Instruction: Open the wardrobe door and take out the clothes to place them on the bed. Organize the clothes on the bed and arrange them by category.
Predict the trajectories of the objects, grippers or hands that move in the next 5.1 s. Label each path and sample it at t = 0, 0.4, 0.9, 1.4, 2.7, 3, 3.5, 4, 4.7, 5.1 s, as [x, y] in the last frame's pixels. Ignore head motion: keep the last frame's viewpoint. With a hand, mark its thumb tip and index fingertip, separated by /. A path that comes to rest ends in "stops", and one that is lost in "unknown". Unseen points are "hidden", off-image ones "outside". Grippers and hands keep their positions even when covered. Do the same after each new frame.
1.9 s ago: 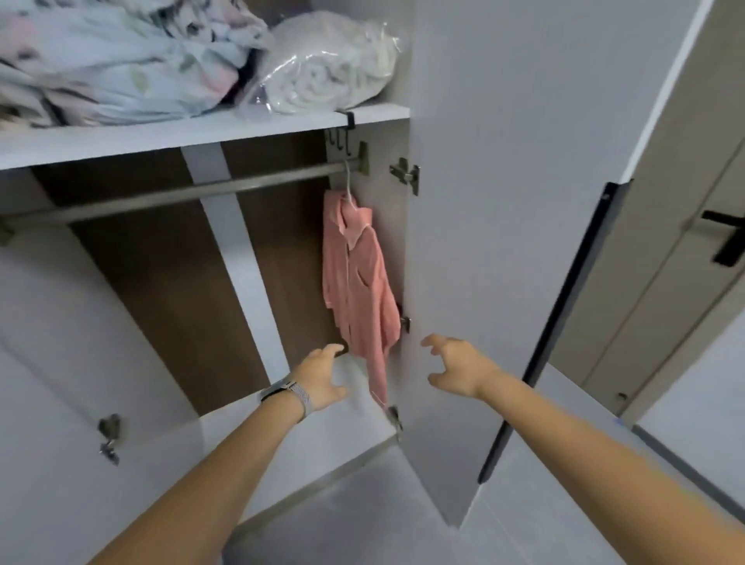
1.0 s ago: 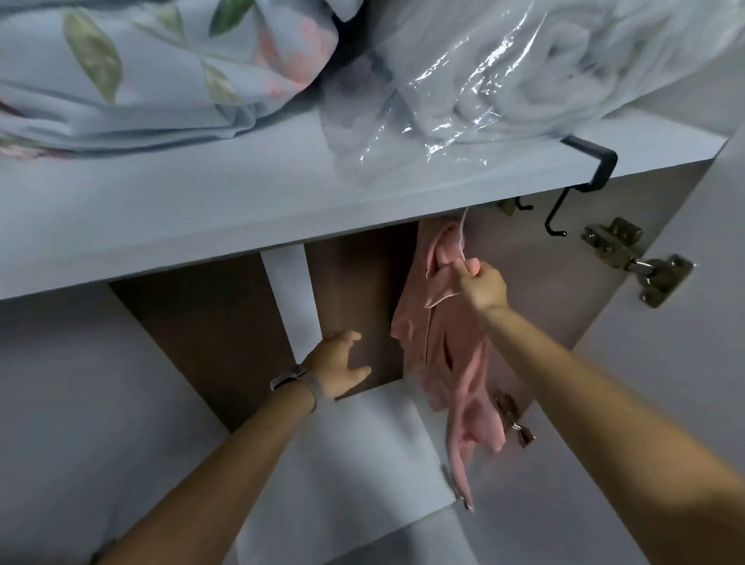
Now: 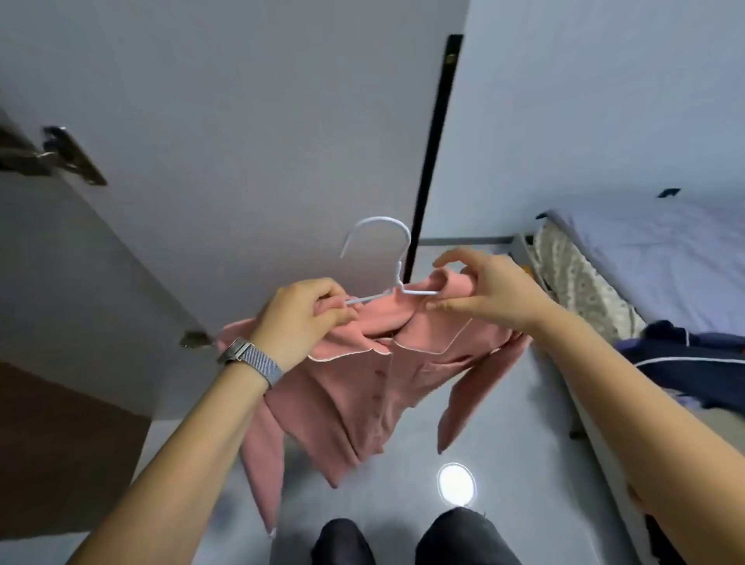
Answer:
pink pajama shirt on a hanger: [367, 379] [647, 352] outside outside outside outside outside outside outside outside
left hand: [356, 314]/[345, 314] outside/[724, 278] outside outside outside outside outside outside outside outside
right hand: [425, 307]/[433, 269] outside outside outside outside outside outside outside outside outside

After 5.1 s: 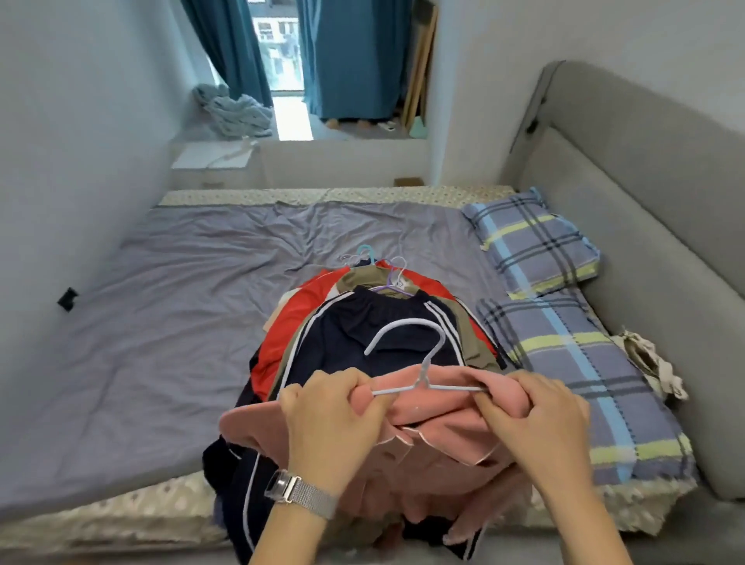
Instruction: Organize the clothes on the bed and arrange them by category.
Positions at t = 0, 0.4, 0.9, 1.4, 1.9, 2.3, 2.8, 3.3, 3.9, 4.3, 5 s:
pink pajama shirt on a hanger: [407, 460] [229, 530] outside outside [79, 400] [119, 399] stops
navy track pants on a purple hanger: [367, 338] [367, 338] [367, 338] [367, 338] [367, 338] [367, 338] [367, 338] [367, 338] [372, 372] [372, 353] [385, 464]
left hand: [390, 385]/[372, 397] [103, 470]/[75, 502] outside outside outside [78, 360]/[87, 339] [275, 334]/[277, 315] [340, 313]/[336, 300] [332, 318]/[329, 311] [348, 293]/[347, 275] [361, 368]/[337, 373]
right hand: [476, 396]/[490, 392] [239, 427]/[272, 420] outside outside [80, 287]/[101, 270] [138, 345]/[151, 328] [343, 345]/[350, 330] [421, 327]/[427, 308] [405, 303]/[410, 304] [409, 307]/[419, 314] [474, 378]/[490, 395]

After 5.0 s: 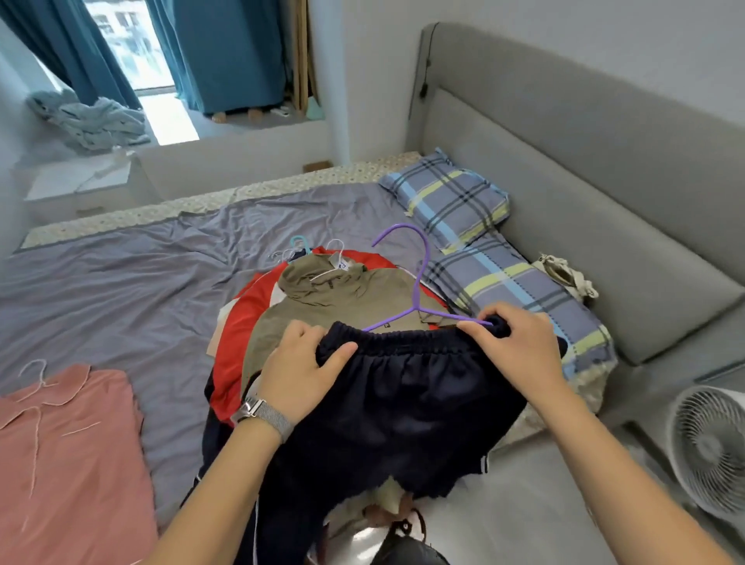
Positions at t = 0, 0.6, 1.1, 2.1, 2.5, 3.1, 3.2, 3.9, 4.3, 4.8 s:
navy track pants on a purple hanger: [396, 431] [592, 352] [565, 281] [507, 283] [479, 292] stops
khaki zip jacket on a hanger: [338, 309] [338, 309] [338, 309] [338, 309] [338, 309] [354, 348] [361, 344] [457, 356] [436, 475] outside
left hand: [352, 344]/[328, 358] [565, 264]/[537, 278] [518, 241]/[518, 237] [399, 275]/[397, 271] [337, 306]/[336, 299] [303, 326]/[288, 320] [313, 300]/[284, 289] [454, 309]/[441, 331] outside unknown
right hand: [462, 319]/[478, 331] [676, 234]/[696, 242] [602, 186]/[620, 189] [461, 241]/[452, 240] [384, 273]/[375, 257] [354, 282]/[380, 278] [368, 273]/[394, 267] [469, 278]/[479, 287] [437, 390]/[443, 386] outside

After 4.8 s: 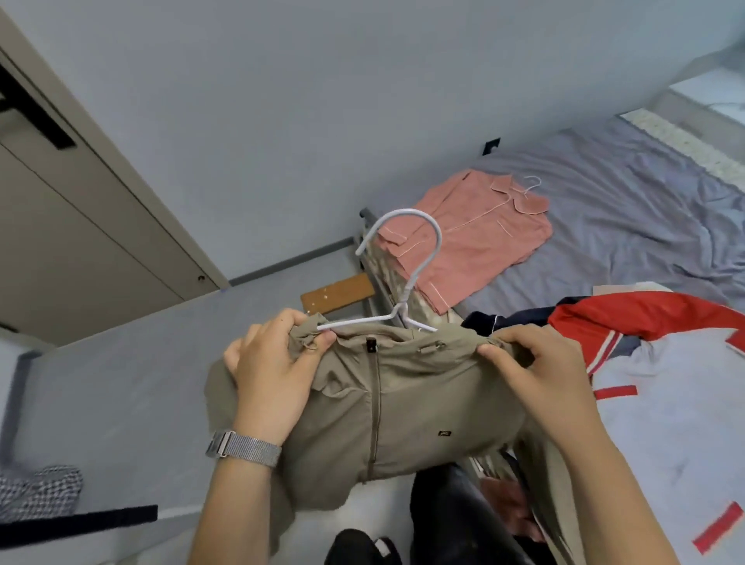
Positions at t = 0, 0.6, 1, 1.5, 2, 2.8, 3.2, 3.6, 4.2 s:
khaki zip jacket on a hanger: [390, 414] [440, 252] [469, 195] [467, 232] [465, 244] stops
red and white jacket on a blue hanger: [669, 408] [669, 408] [669, 408] [669, 408] [669, 408] [669, 408] [669, 408] [720, 418] [742, 416]
left hand: [331, 327]/[318, 333] [425, 142]/[412, 144] [492, 46]/[483, 45] [498, 122]/[504, 112] [520, 186]/[530, 180] [724, 356]/[730, 346] [720, 311]/[729, 299] [723, 329]/[730, 317] outside
right hand: [485, 343]/[486, 353] [520, 168]/[521, 184] [558, 94]/[557, 99] [556, 167]/[564, 161] [569, 226]/[581, 229] outside outside outside outside

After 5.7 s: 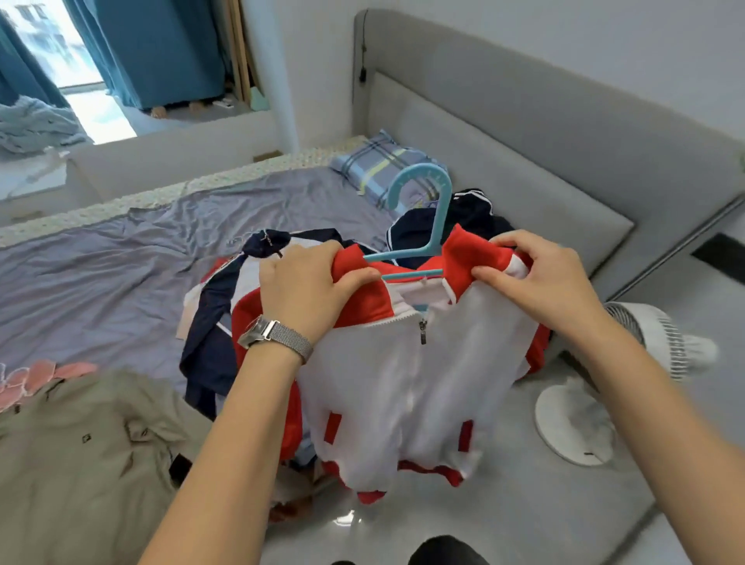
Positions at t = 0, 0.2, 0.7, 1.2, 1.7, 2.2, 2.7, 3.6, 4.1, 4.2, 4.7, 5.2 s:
red and white jacket on a blue hanger: [413, 367] [444, 373] [300, 414] outside [10, 519] [83, 504] [42, 479] stops
navy and white jacket on a hanger: [239, 303] [239, 303] [239, 303] [239, 303] [239, 303] [239, 303] [239, 303] [239, 303] [239, 303] [294, 268] [288, 225] [295, 213]
left hand: [384, 264]/[342, 272] [416, 280]/[378, 292] [178, 401]/[151, 424] outside outside outside [104, 332]/[105, 327] [252, 265]/[231, 257] [246, 275]/[226, 266] [244, 275]/[225, 266] [259, 253]/[238, 237] [246, 226]/[251, 231]
right hand: [473, 271]/[482, 251] [498, 285]/[502, 265] [280, 325]/[275, 308] outside outside outside [210, 306]/[216, 297] [305, 243]/[311, 227] [304, 242]/[308, 227] [305, 243]/[300, 234] [291, 232]/[312, 231] [303, 217]/[324, 219]

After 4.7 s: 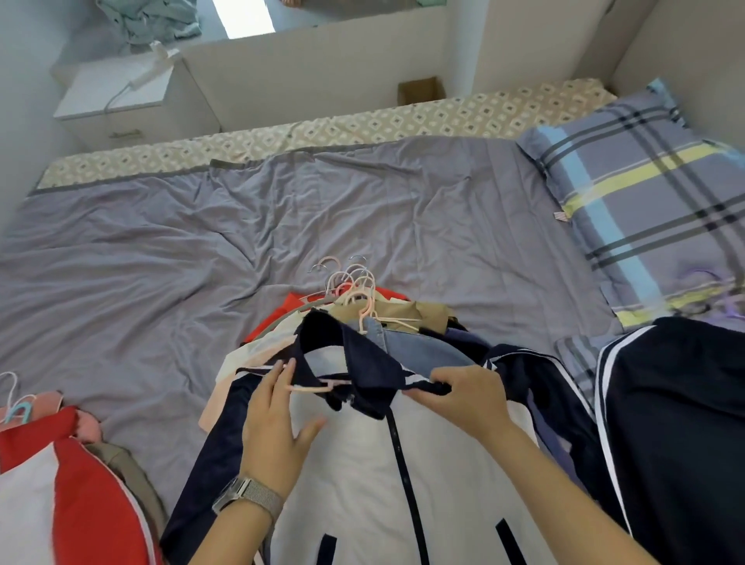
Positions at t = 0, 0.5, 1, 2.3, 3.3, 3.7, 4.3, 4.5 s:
navy and white jacket on a hanger: [396, 466] outside hidden hidden outside outside outside outside
left hand: [323, 416]/[292, 362] [275, 475]/[285, 487] unknown
right hand: [406, 385]/[454, 398] [447, 506]/[515, 529] unknown

